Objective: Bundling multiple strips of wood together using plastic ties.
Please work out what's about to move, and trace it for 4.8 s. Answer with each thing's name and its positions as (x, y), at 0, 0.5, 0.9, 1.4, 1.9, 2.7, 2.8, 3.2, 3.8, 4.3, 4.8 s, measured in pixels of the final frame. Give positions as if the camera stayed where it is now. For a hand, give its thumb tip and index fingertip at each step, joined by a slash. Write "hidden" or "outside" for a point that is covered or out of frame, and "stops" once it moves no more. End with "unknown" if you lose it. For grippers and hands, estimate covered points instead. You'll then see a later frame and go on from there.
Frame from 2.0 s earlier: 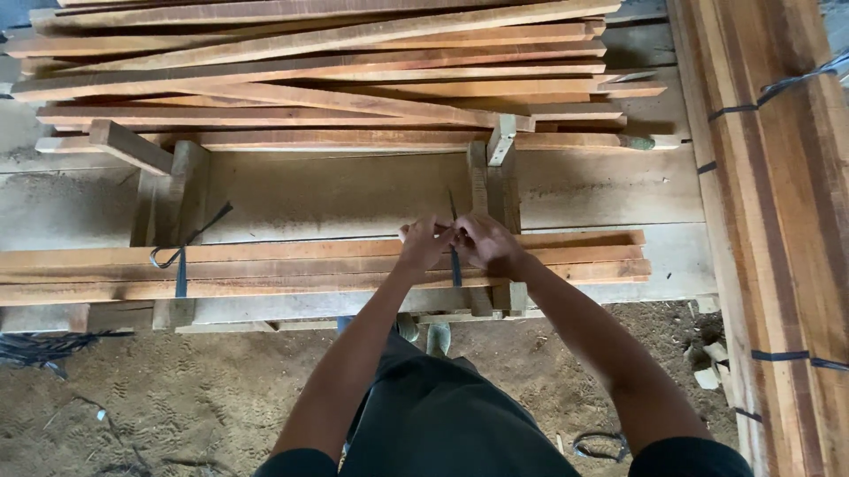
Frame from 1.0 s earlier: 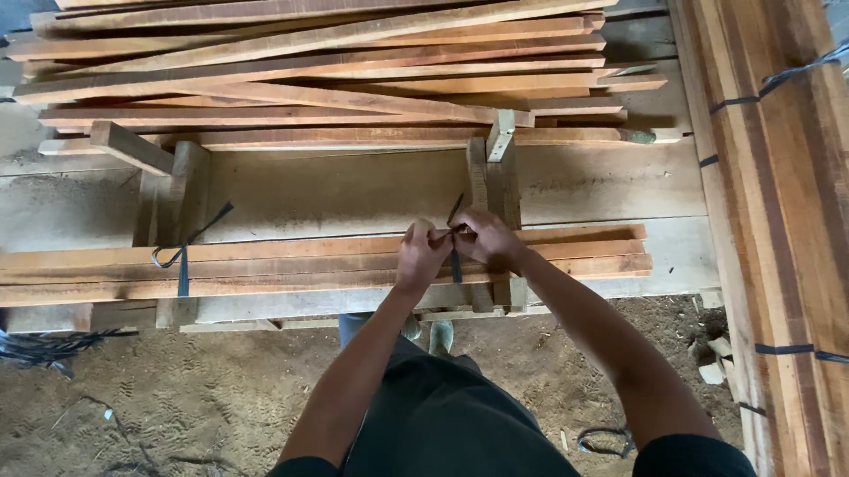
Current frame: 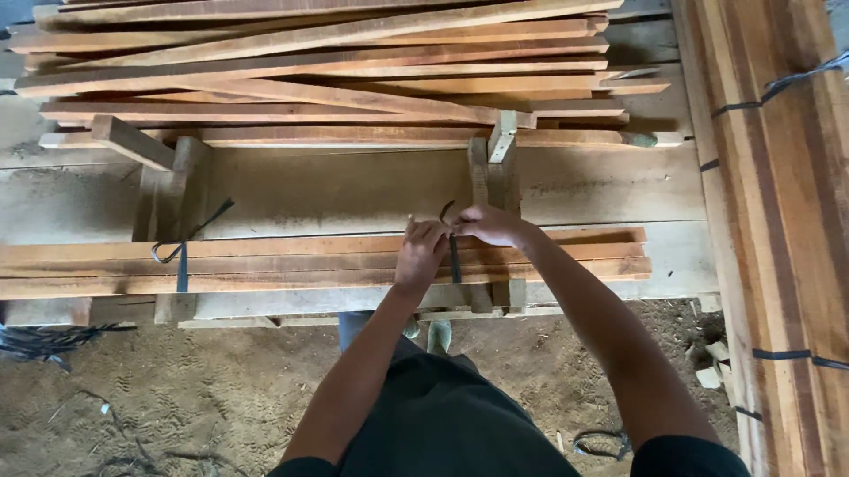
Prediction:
black plastic tie: (454, 245) (454, 242) (457, 242) (455, 237) (454, 230) (453, 244) (453, 245) (457, 244) hidden hidden (457, 265)
left hand: (446, 238)/(449, 233) (456, 239)/(447, 234) (452, 240)/(444, 239) (452, 248)/(445, 248) (465, 250)/(459, 244) (448, 242)/(443, 252) (450, 244)/(443, 253) (448, 243)/(447, 245) (384, 230)/(373, 243) (388, 237)/(384, 237) (284, 269)/(272, 238)
right hand: (453, 231)/(456, 236) (456, 230)/(457, 234) (458, 234)/(456, 232) (457, 221)/(466, 220) (454, 202)/(454, 207) (444, 200)/(451, 208) (449, 198)/(453, 211) (454, 191)/(452, 202) (407, 218)/(430, 234) (421, 222)/(436, 236) (390, 276)/(408, 233)

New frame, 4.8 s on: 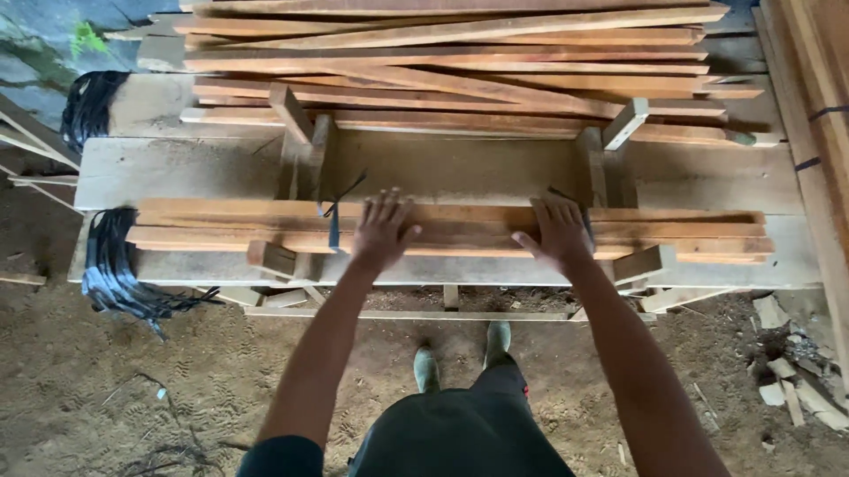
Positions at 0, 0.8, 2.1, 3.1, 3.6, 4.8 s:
bundle of wood strips: (448, 231) (439, 225) (441, 193) (436, 189) (436, 190) (446, 190)
black plastic tie: (589, 228) (587, 222) (589, 189) stops
left hand: (419, 229)/(410, 199) (398, 252)/(392, 208) (379, 188)/(367, 181) (362, 210)/(338, 177) (361, 209)/(338, 177) (445, 216)/(427, 177)
right hand: (517, 239)/(535, 200) (515, 257)/(526, 201) (494, 169)/(518, 192) (507, 214)/(532, 182) stops

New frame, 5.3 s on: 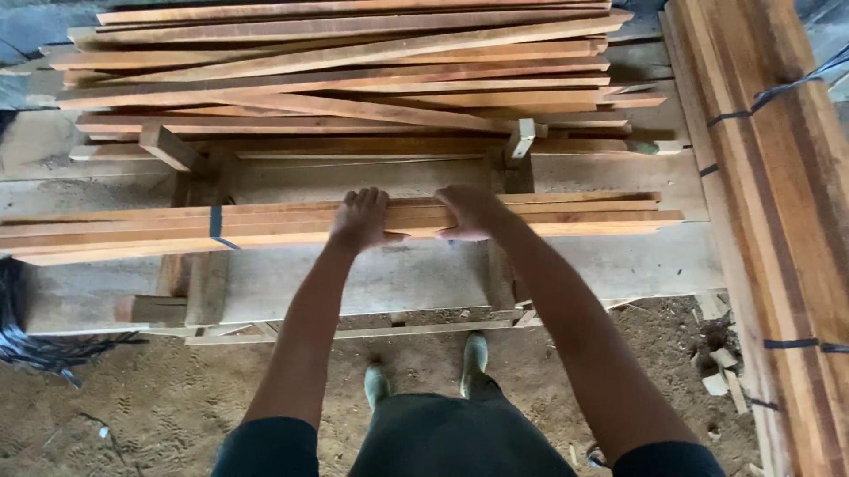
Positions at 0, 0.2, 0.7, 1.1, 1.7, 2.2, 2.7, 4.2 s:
bundle of wood strips: (338, 221) (344, 224) (347, 228) (344, 226) (348, 226) (348, 225) (355, 229) (348, 223)
left hand: (400, 239)/(382, 202) (401, 241)/(381, 203) (405, 248)/(383, 207) (448, 240)/(446, 201) (454, 241)/(447, 202) (456, 241)/(449, 201) (454, 244)/(451, 206) (320, 246)/(310, 205)
right hand: (439, 239)/(436, 199) (510, 237)/(512, 196) (576, 234)/(581, 205) (591, 230)/(577, 193) (575, 230)/(582, 196) (563, 240)/(571, 197) (466, 247)/(470, 205) (401, 242)/(401, 203)

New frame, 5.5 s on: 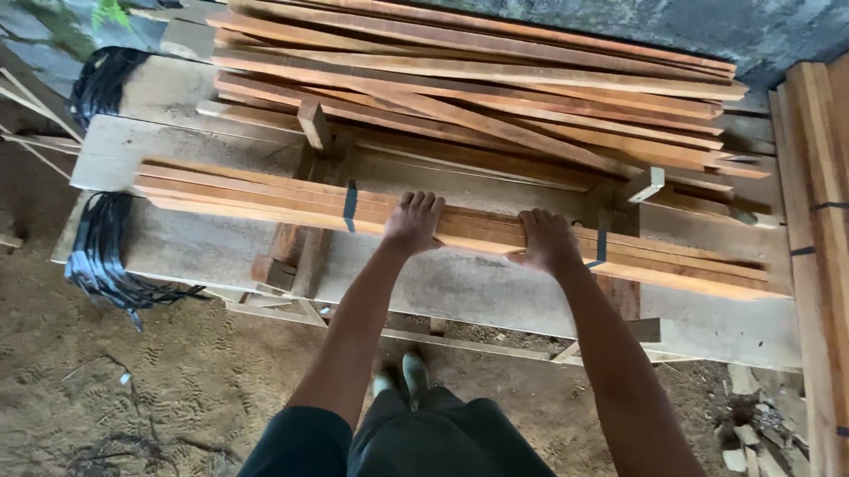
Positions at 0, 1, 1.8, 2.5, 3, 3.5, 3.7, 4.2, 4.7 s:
bundle of wood strips: (464, 229) (453, 224) (413, 223) (407, 219) (445, 223) (431, 222) (438, 225) (442, 221) (416, 216)
black plastic tie: (601, 246) (565, 239) (519, 239) (505, 232) (544, 236) (523, 234) (533, 237) (538, 231) (503, 226)
left hand: (434, 245)/(438, 204) (259, 214)/(245, 169) (235, 215)/(222, 173) (168, 162)/(177, 160) (170, 174)/(190, 170) (150, 168)/(164, 172) (159, 169)/(173, 171) (156, 174)/(173, 173) (154, 162)/(152, 145)
right hand: (511, 260)/(523, 219) (351, 227)/(375, 196) (326, 228)/(353, 198) (321, 224)/(342, 185) (275, 218)/(285, 173) (252, 210)/(277, 177) (253, 213)/(282, 178) (264, 214)/(282, 178) (256, 209)/(279, 176)

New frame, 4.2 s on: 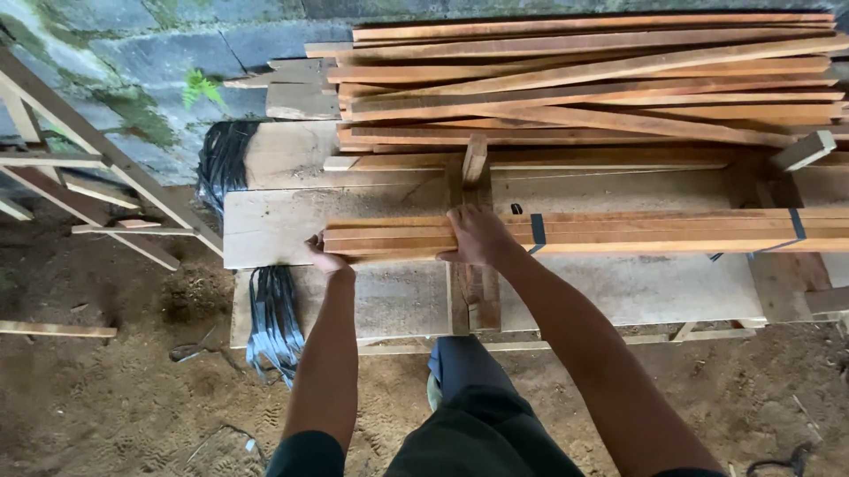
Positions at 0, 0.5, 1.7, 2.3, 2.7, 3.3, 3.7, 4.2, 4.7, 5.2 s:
bundle of wood strips: (645, 232) (639, 232) (657, 230) (664, 229) (671, 221) (666, 230) (667, 229) (667, 229) (671, 231) (674, 227)
black plastic tie: (797, 225) (788, 228) (815, 230) (819, 226) (836, 216) (840, 226) (836, 217) (831, 221) (831, 221) (837, 212)
left hand: (309, 236)/(322, 233) (330, 227)/(325, 209) (399, 214)/(388, 218) (406, 216)/(393, 217) (501, 238)/(477, 209) (596, 252)/(580, 214) (603, 252)/(584, 212) (610, 249)/(583, 214) stops
right hand: (443, 258)/(454, 218) (439, 254)/(455, 217) (516, 250)/(538, 214) (515, 251)/(538, 214) (521, 246)/(535, 204) (662, 248)/(661, 205) (737, 248)/(746, 214) (732, 248)/(745, 213) (738, 251)/(750, 218) (747, 242)/(753, 213)

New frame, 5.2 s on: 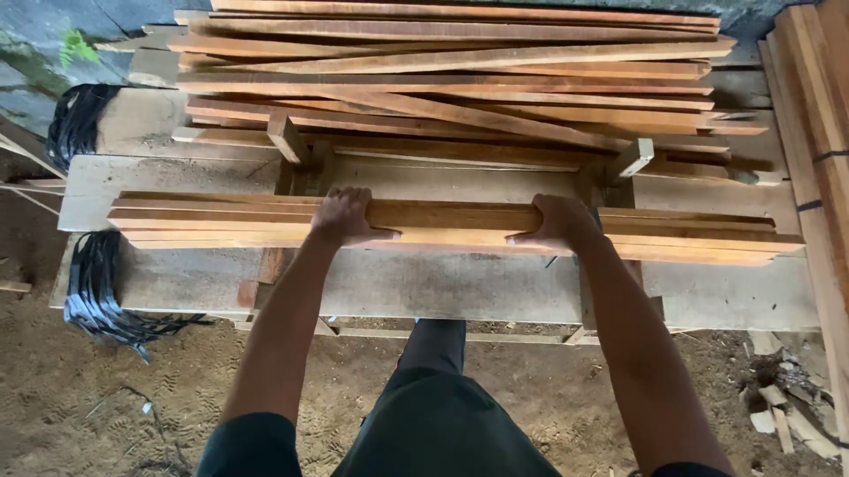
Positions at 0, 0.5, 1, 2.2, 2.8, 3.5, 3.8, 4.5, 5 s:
bundle of wood strips: (454, 224) (452, 200) (450, 201) (447, 200) (446, 201) (450, 199) (453, 210) (453, 181) (456, 180)
black plastic tie: (597, 219) (589, 213) (582, 207) hidden hidden (586, 200) (592, 201) (593, 182) (594, 175)
left hand: (392, 237)/(366, 203) (393, 188)/(376, 164) (444, 200)/(442, 174) (379, 202)/(369, 169) (387, 217)/(369, 169) (353, 216)/(384, 178) (354, 226)/(380, 195) (442, 204)/(441, 160) (396, 204)/(388, 161)
right hand: (516, 243)/(537, 215) (519, 197)/(542, 177) (475, 194)/(481, 182) (522, 205)/(541, 176) (525, 206)/(540, 176) (543, 227)/(535, 182) (552, 235)/(540, 194) (473, 205)/(484, 160) (499, 203)/(507, 162)

